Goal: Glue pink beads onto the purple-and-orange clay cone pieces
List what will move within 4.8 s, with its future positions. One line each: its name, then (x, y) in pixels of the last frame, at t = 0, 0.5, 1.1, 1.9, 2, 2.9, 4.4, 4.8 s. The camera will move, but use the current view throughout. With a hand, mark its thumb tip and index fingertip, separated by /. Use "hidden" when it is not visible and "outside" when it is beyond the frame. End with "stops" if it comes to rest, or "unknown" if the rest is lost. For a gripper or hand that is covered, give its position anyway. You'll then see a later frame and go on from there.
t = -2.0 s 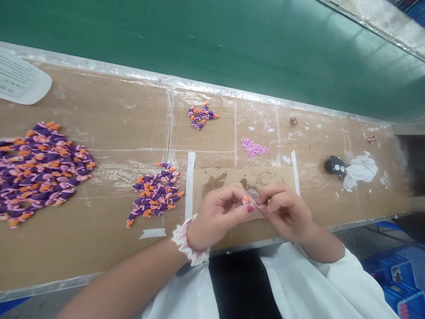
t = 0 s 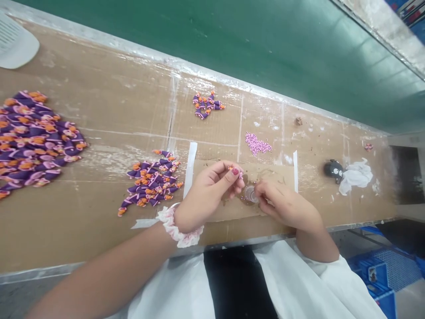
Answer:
purple-and-orange clay cone: (236, 171) (255, 191) (254, 194) (251, 196) (253, 195) hidden hidden hidden
purple-and-orange clay cone: hidden hidden hidden hidden hidden hidden (251, 189) (232, 172)
left hand: (246, 168)/(241, 177) (261, 188)/(253, 197) (263, 192)/(253, 198) (266, 198)/(251, 202) (264, 193)/(250, 199) (176, 128)/(176, 131) (258, 188)/(251, 192) (240, 176)/(236, 173)
right hand: (263, 198)/(259, 204) (263, 200)/(273, 211) (262, 202)/(270, 213) (261, 207)/(261, 220) (263, 208)/(262, 219) (271, 190)/(267, 197) (259, 190)/(257, 178) (271, 156)/(266, 154)

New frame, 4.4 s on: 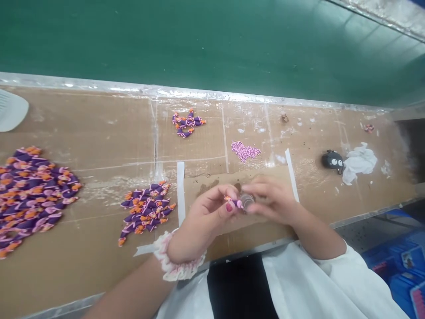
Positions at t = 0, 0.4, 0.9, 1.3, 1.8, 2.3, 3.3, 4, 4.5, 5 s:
purple-and-orange clay cone: (234, 203) (210, 190) (215, 188) (226, 174) (246, 190) (251, 196) (252, 190) (221, 173) (251, 197) (254, 202)
left hand: (239, 201)/(236, 206) (217, 193)/(217, 189) (220, 187)/(222, 187) (233, 174)/(232, 176) (249, 191)/(249, 192) (256, 196)/(253, 202) (253, 197)/(256, 203) (235, 173)/(225, 175) (257, 193)/(250, 198) (259, 199)/(252, 205)
right hand: (247, 200)/(242, 189) (262, 159)/(257, 158) (266, 158)/(260, 159) (263, 157)/(259, 161) (263, 184)/(265, 186) (256, 198)/(256, 204) (262, 203)/(278, 211) (257, 202)/(257, 211) (262, 200)/(273, 211) (261, 207)/(277, 220)

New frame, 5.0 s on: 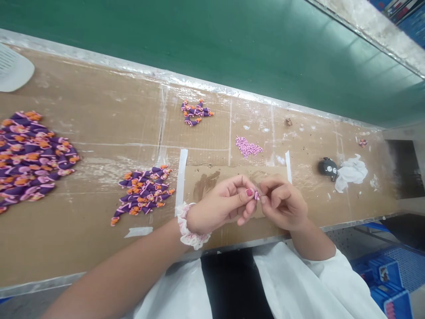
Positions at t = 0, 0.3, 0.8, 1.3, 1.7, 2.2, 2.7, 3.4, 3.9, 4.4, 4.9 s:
purple-and-orange clay cone: (255, 194) (263, 210) (236, 173) (229, 164) (240, 171) (232, 168) (233, 171) (251, 208) (246, 206) (249, 207) (251, 207)
left hand: (261, 191)/(253, 197) (267, 202)/(256, 208) (245, 172)/(236, 177) (234, 162)/(230, 169) (244, 165)/(237, 176) (239, 161)/(228, 170) (247, 168)/(228, 169) (259, 211)/(258, 212) (253, 205)/(246, 215) (248, 204)/(250, 215) (249, 205)/(251, 212)
right hand: (261, 200)/(276, 212) (255, 207)/(269, 216) (286, 172)/(293, 177) (285, 167)/(281, 168) (306, 164)/(295, 158) (240, 254)/(234, 252) (235, 250)/(234, 253) (263, 212)/(262, 212) (255, 208)/(250, 207) (255, 207)/(253, 209) (257, 207)/(265, 216)

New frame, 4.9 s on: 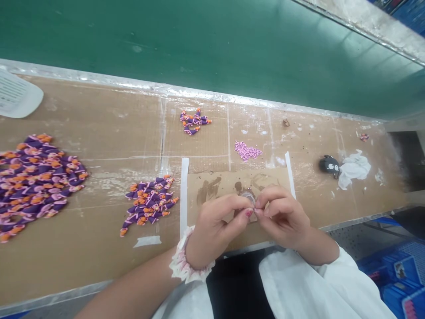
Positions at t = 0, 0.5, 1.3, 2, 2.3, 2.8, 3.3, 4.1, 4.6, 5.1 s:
purple-and-orange clay cone: (252, 211) (256, 215) (248, 203) (224, 182) (228, 182) (250, 202) (250, 204) (197, 135) hidden hidden
left hand: (250, 209)/(253, 215) (250, 212)/(254, 219) (250, 213)/(258, 218) (232, 182)/(229, 180) (238, 182)/(234, 184) (258, 201)/(251, 210) (257, 202)/(249, 210) (202, 139)/(202, 142) (182, 184)/(181, 186) (183, 202)/(179, 211)
right hand: (258, 210)/(266, 220) (259, 213)/(274, 229) (259, 212)/(274, 226) (260, 205)/(259, 211) (257, 205)/(257, 212) (263, 208)/(276, 221) (257, 212)/(268, 229) (265, 202)/(269, 209) (265, 201)/(267, 209) (266, 177)/(266, 180)

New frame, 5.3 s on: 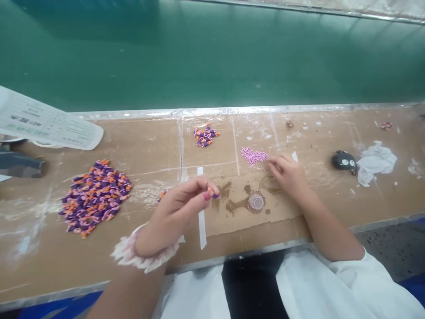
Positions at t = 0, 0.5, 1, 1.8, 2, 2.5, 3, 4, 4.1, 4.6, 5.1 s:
purple-and-orange clay cone: (214, 193) (228, 175) (225, 175) (227, 174) (231, 176) (237, 180) (239, 182) (252, 197) (252, 198) (255, 198) (257, 198)
left hand: (214, 190)/(215, 197) (233, 172)/(231, 173) (231, 171)/(225, 165) (231, 172)/(226, 168) (237, 177)/(233, 173) (241, 179)/(239, 178) (242, 179)/(240, 178) (256, 199)/(254, 207) (256, 200)/(254, 207) (257, 202)/(258, 210) (257, 200)/(260, 204)
right hand: (270, 164)/(265, 165) (264, 164)/(261, 167) (263, 165)/(259, 167) (266, 158)/(261, 159) (266, 157)/(263, 159) (266, 151)/(263, 153) (264, 148)/(263, 153) (258, 203)/(255, 203) (258, 203)/(261, 205) (259, 208)/(268, 209) (263, 205)/(271, 208)

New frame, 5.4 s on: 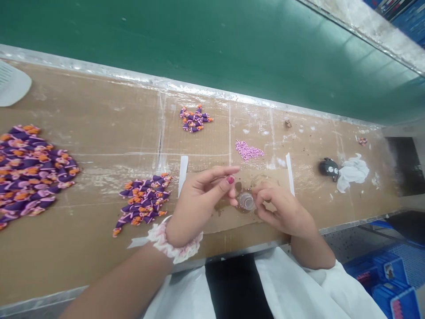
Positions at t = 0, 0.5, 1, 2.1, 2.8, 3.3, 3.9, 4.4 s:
purple-and-orange clay cone: (232, 180) (231, 177) (248, 195) (250, 196) (186, 126) hidden hidden hidden
left hand: (238, 179)/(240, 168) (242, 180)/(236, 174) (257, 194)/(248, 194) (258, 196)/(245, 193) (180, 131)/(178, 129) (161, 180)/(160, 184) (234, 172)/(227, 184) (234, 174)/(226, 184)
right hand: (258, 203)/(259, 212) (257, 205)/(257, 212) (261, 207)/(273, 226) (260, 204)/(261, 220) (266, 197)/(268, 206) (262, 198)/(261, 207) (260, 165)/(254, 164) (250, 166)/(245, 167)

